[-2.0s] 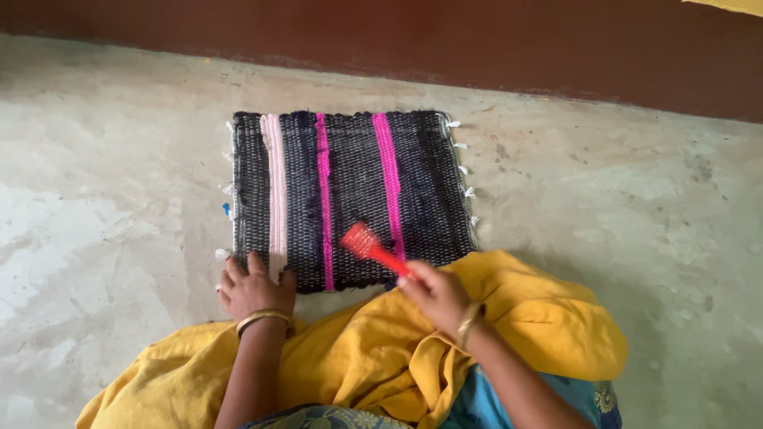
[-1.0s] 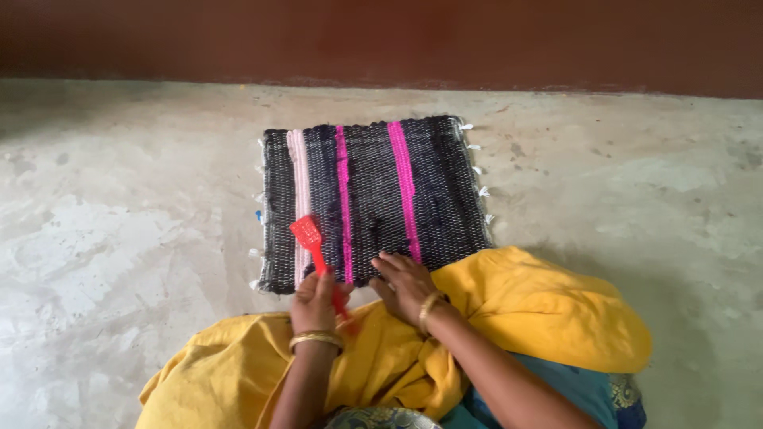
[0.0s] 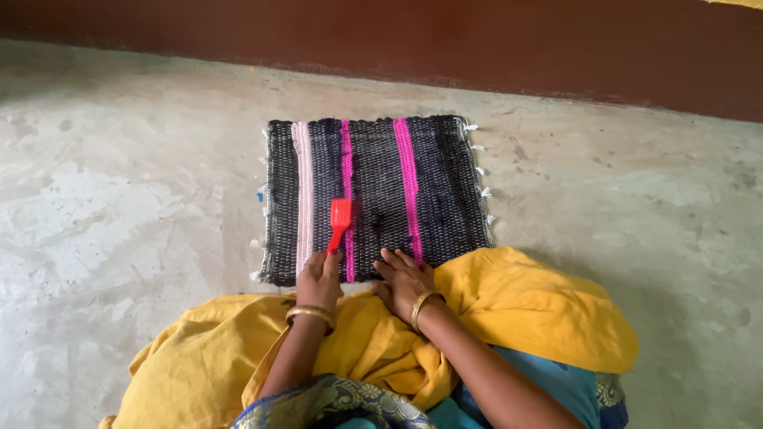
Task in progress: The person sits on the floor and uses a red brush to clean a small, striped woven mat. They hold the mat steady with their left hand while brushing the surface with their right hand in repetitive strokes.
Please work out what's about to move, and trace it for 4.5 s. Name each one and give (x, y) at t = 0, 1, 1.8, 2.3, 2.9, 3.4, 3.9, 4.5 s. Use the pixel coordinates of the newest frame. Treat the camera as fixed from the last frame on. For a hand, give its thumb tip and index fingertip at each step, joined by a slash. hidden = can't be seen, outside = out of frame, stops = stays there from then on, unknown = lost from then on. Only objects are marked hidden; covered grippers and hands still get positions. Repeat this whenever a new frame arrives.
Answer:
red plastic brush: (339, 225) (318, 187) (315, 201) (302, 199) (333, 205) (302, 201) (305, 198) (328, 196)
left hand: (335, 253)/(339, 264) (309, 204)/(304, 220) (301, 220)/(296, 239) (296, 220)/(288, 240) (319, 229)/(312, 244) (294, 224)/(286, 240) (295, 220)/(290, 239) (312, 221)/(306, 238)
right hand: (377, 284)/(378, 264) (377, 281)/(375, 260) (376, 282)/(375, 260) (370, 261)/(374, 251) (353, 246)/(359, 197) (405, 201)/(399, 184) (432, 203)/(421, 185) (421, 194)/(412, 174)

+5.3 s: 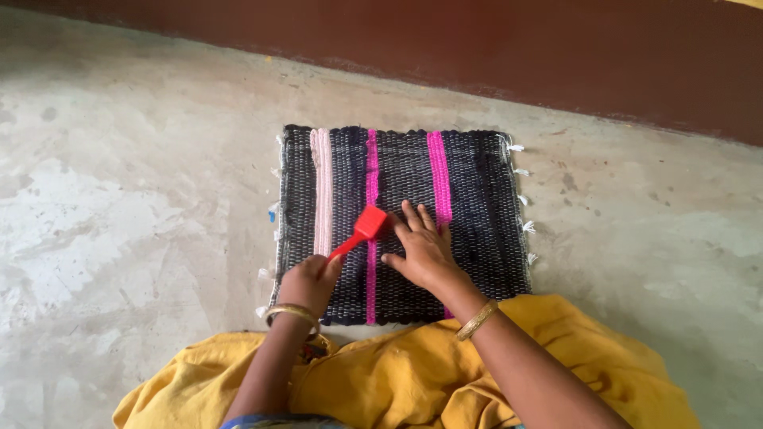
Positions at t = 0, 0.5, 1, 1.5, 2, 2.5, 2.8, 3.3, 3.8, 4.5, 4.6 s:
red plastic brush: (361, 234) (314, 228) (300, 232) (347, 240) (342, 241) (316, 244) (339, 250) (311, 256) (288, 254) (349, 293) (313, 283)
left hand: (338, 260)/(328, 274) (301, 255)/(293, 276) (289, 255)/(284, 274) (321, 261)/(317, 282) (321, 262)/(311, 281) (296, 261)/(283, 288) (315, 272)/(304, 284) (285, 268)/(271, 293) (265, 276)/(263, 278) (311, 303)/(302, 312) (285, 291)/(273, 307)

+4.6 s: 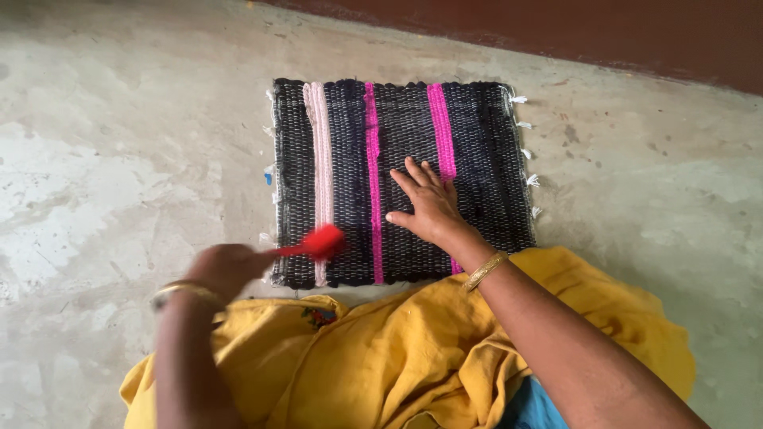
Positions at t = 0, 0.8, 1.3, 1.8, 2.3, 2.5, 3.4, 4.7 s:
red plastic brush: (308, 247) (331, 261) (362, 209) (366, 204) (361, 177) (308, 160) (307, 164) (288, 183)
left hand: (279, 256)/(267, 274) (264, 280)/(280, 273) (334, 227)/(321, 240) (338, 220)/(326, 241) (340, 200)/(330, 219) (301, 186)/(292, 209) (291, 190)/(282, 208) (266, 202)/(252, 238)

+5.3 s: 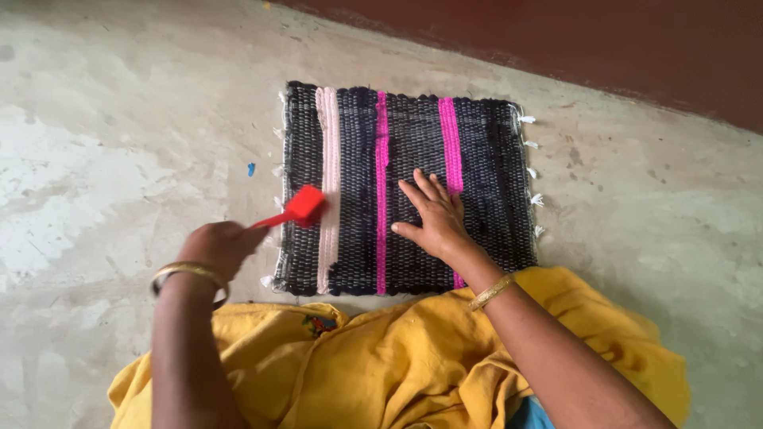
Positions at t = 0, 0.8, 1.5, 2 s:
red plastic brush: (292, 213) (309, 218) (253, 259) (239, 267)
left hand: (265, 230)/(249, 253) (266, 238)/(263, 260) (214, 283)/(201, 298) (198, 298)/(189, 307)

